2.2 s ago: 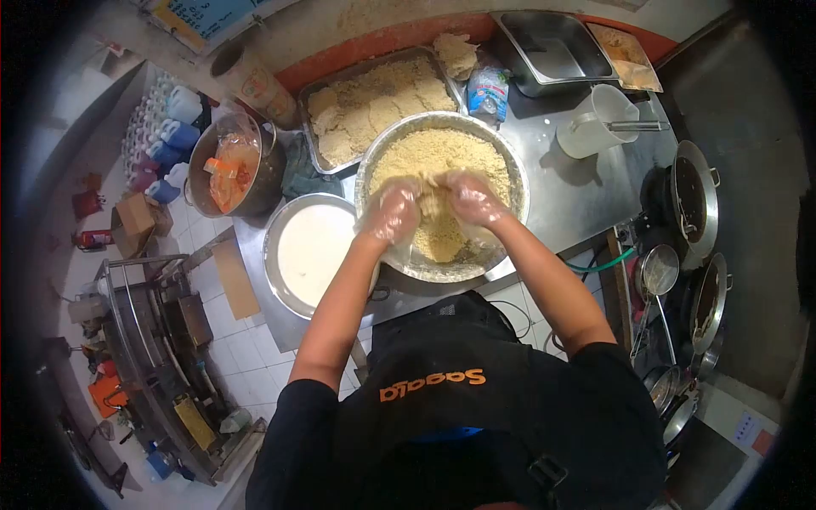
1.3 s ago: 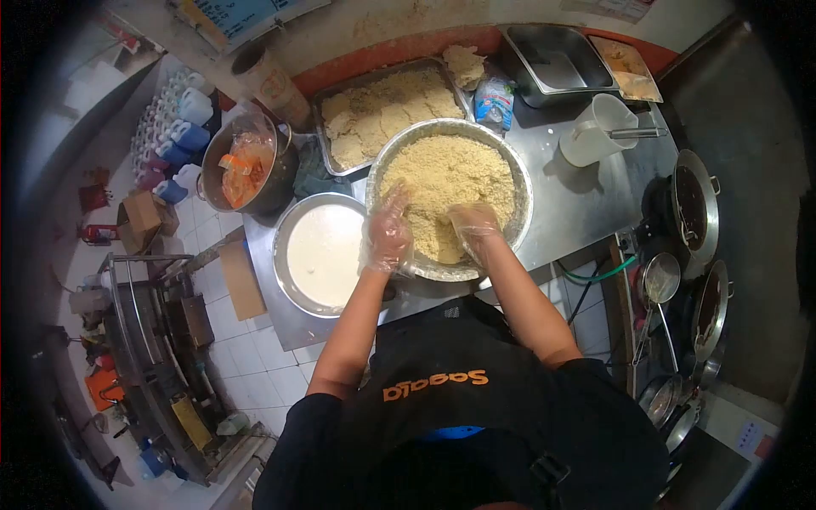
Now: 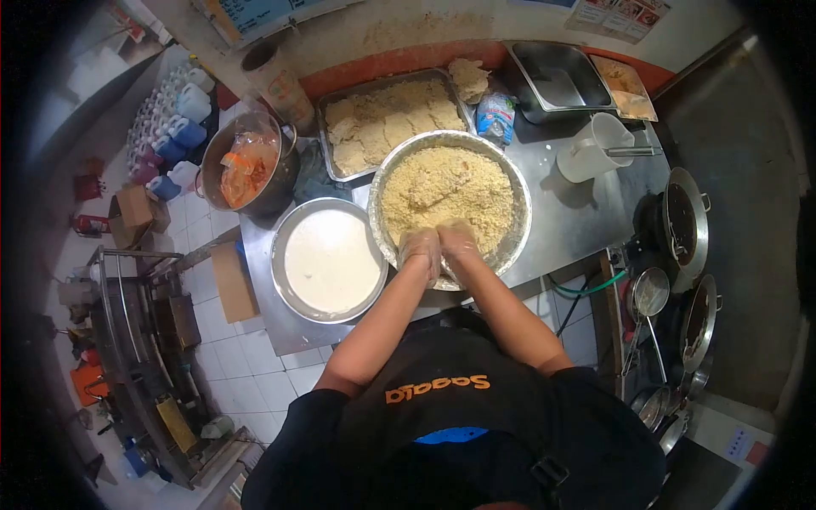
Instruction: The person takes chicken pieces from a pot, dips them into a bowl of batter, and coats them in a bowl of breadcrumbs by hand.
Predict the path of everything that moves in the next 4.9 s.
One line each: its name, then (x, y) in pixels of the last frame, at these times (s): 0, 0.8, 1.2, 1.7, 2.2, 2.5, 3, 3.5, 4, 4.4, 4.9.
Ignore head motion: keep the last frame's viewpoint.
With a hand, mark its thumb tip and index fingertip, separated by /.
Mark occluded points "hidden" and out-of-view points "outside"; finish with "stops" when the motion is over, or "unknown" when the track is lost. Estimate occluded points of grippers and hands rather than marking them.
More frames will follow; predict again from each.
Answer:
breaded chicken piece: (437, 186) hidden hidden hidden hidden hidden hidden (460, 170) (456, 191) (449, 169) (410, 118)
left hand: (432, 234)/(434, 233) (423, 218)/(426, 212) (417, 221)/(402, 196) (444, 214)/(445, 180) (447, 212)/(447, 185) (444, 203)/(443, 176) (447, 212)/(444, 185) (428, 227)/(434, 198) (410, 247)/(421, 202) (404, 260)/(416, 215) (369, 303)/(373, 257)
right hand: (440, 233)/(444, 232) (471, 210)/(473, 210) (434, 193)/(432, 181) (445, 200)/(445, 172) (452, 198)/(451, 179) (454, 203)/(452, 181) (455, 191)/(451, 171) (462, 183)/(465, 166) (458, 188)/(459, 173) (463, 172)/(460, 152) (417, 96)/(413, 86)

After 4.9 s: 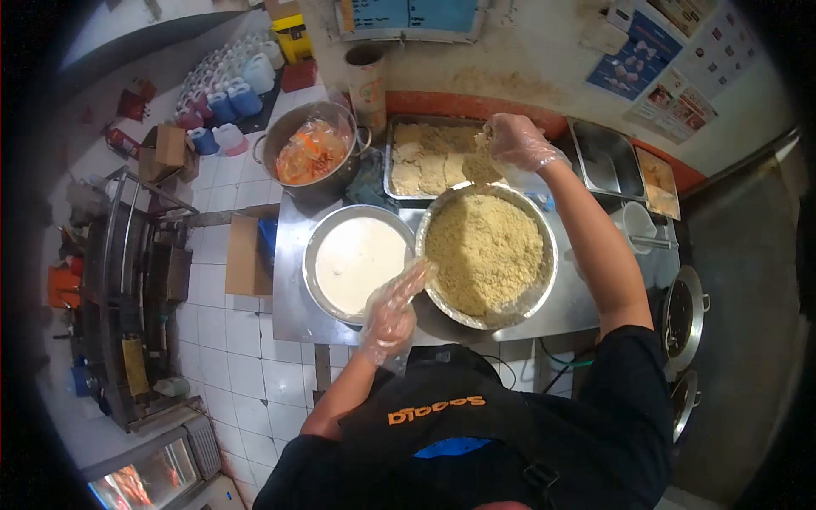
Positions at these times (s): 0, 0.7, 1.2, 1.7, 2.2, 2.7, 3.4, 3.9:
breaded chicken piece: (481, 162) (440, 163) hidden hidden hidden hidden hidden hidden
chicken fillet piece: hidden hidden hidden hidden (301, 155) (285, 139) (378, 246) (369, 262)
left hand: (406, 311)/(427, 270) (317, 341)/(320, 298) (311, 193)/(319, 173) (317, 163)/(318, 158) (301, 157)/(301, 147) (283, 130)/(285, 125) (367, 253)/(360, 235) (353, 256)/(359, 247)
right hand: (497, 145)/(495, 136) (430, 142)/(434, 135) (452, 148)/(449, 139) (523, 260)/(526, 246) (538, 279)/(541, 267) (508, 270)/(512, 252) (391, 251)/(392, 231) (382, 273)/(384, 251)

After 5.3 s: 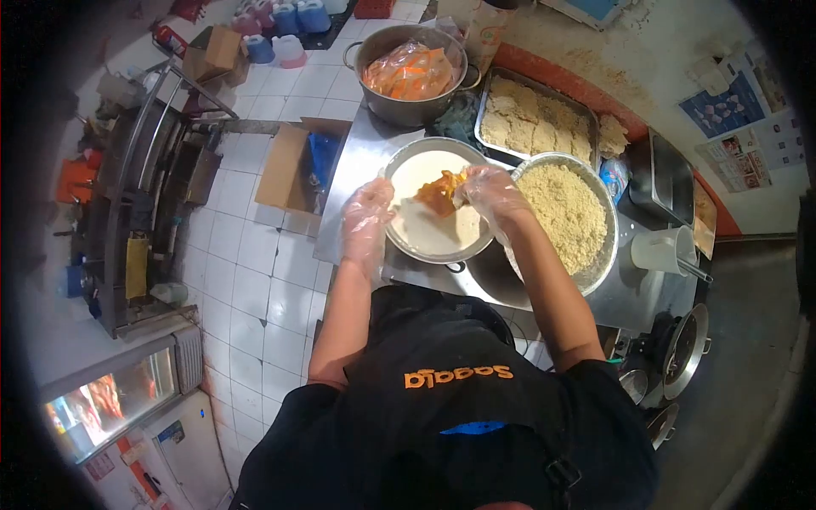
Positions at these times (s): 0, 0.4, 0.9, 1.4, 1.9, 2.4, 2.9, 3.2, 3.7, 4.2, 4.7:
chicken fillet piece: (441, 194) (441, 187) (433, 204) (438, 195) (441, 196) (449, 171) (433, 183) (443, 181) (533, 180) (546, 215) (556, 211)
left hand: (389, 190)/(387, 183) (341, 200)/(338, 193) (327, 201)/(325, 194) (323, 205)/(322, 199) (322, 208)/(319, 201) (336, 205)/(334, 197) (337, 203)/(335, 199) (341, 205)/(340, 199) (393, 198)/(389, 190) (497, 219)/(493, 211) (539, 227)/(524, 222)
right hand: (459, 191)/(460, 188) (443, 197)/(449, 194) (429, 202)/(438, 197) (452, 187)/(453, 183) (442, 185)/(448, 181) (470, 160)/(466, 152) (434, 167)/(446, 160) (442, 166)/(456, 159) (555, 173)/(556, 167) (560, 208)/(562, 206) (577, 229)/(583, 227)

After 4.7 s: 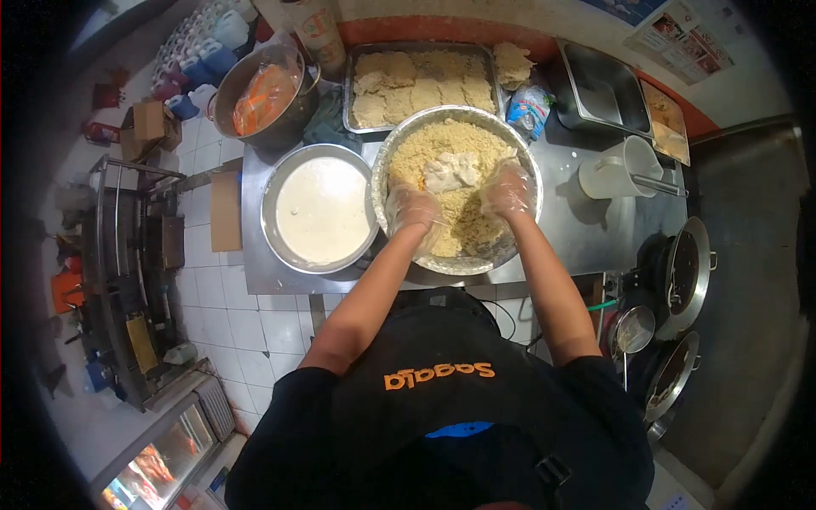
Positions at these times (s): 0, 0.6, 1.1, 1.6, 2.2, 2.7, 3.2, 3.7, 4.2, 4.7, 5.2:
left hand: (434, 197)/(423, 196) (404, 225)/(407, 229) (430, 213)/(432, 219) (434, 218)/(436, 221) (418, 198)/(399, 177) (439, 207)/(449, 178) (433, 201)/(443, 172) (424, 210)/(440, 177) (415, 213)/(423, 174) (414, 211)/(418, 175) (421, 206)/(416, 193)
right hand: (489, 182)/(497, 177) (478, 194)/(473, 201) (463, 213)/(464, 221) (467, 211)/(464, 217) (456, 167)/(446, 156) (451, 211)/(451, 196) (466, 201)/(462, 185) (484, 195)/(484, 187) (459, 180)/(463, 183) (457, 173)/(463, 176) (461, 191)/(478, 186)

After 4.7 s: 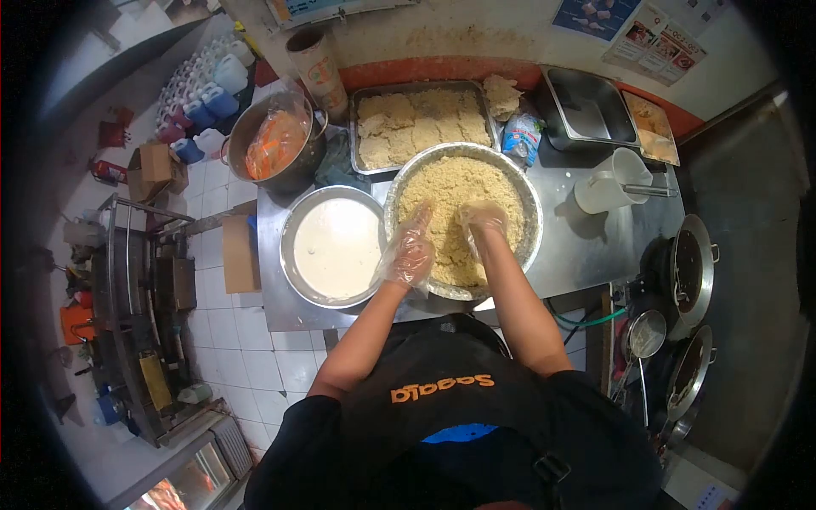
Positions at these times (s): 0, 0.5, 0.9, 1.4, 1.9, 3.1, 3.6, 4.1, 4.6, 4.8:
left hand: (424, 244)/(426, 210) (431, 239)/(425, 227) (444, 239)/(446, 236) (445, 240)/(449, 242) (427, 233)/(404, 208) (464, 220)/(475, 198) (464, 230)/(472, 204) (447, 255)/(467, 215) (432, 260)/(449, 217) (426, 257)/(443, 216)
right hand: (461, 206)/(467, 208) (466, 221)/(481, 215) (466, 241)/(471, 246) (469, 236)/(464, 234) (455, 205)/(448, 195) (468, 226)/(473, 220) (482, 224)/(483, 206) (479, 211)/(490, 215) (473, 205)/(481, 209) (480, 203)/(492, 195)

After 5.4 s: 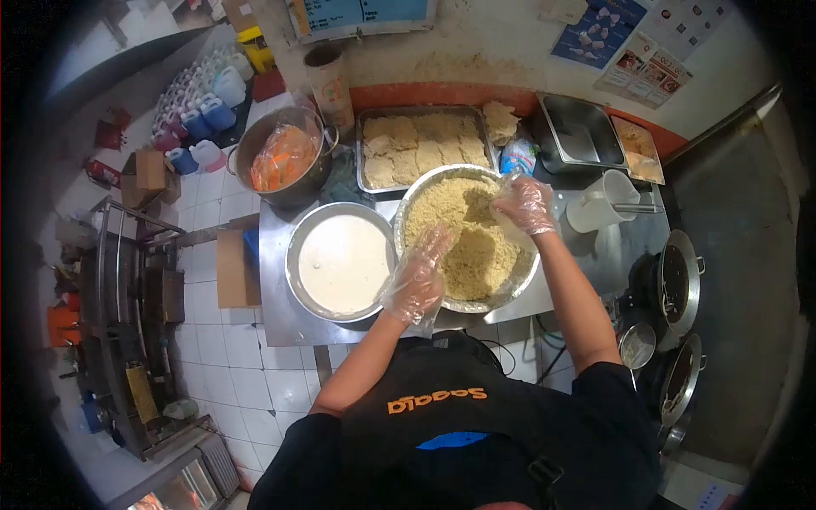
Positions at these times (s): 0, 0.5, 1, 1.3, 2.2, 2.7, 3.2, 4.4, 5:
chicken fillet piece: (485, 204) (448, 124) (428, 138) (428, 156) hidden hidden hidden hidden hidden
orange marinated chicken piece: hidden hidden hidden hidden hidden hidden (243, 161) (257, 148) (267, 140)
left hand: (431, 274)/(451, 235) (367, 314)/(378, 282) (339, 316)/(341, 281) (334, 298)/(332, 268) (296, 157)/(292, 147) (302, 155)/(294, 149) (273, 173)/(265, 170) (246, 140)/(245, 139) (251, 127)/(253, 125)
right hand: (495, 203)/(509, 190) (443, 109)/(450, 102) (422, 136)/(429, 130) (417, 147)/(417, 150) (524, 248)/(523, 224) (516, 267)/(515, 242) (530, 283)/(530, 257) (516, 277)/(515, 251) (507, 276)/(508, 251)

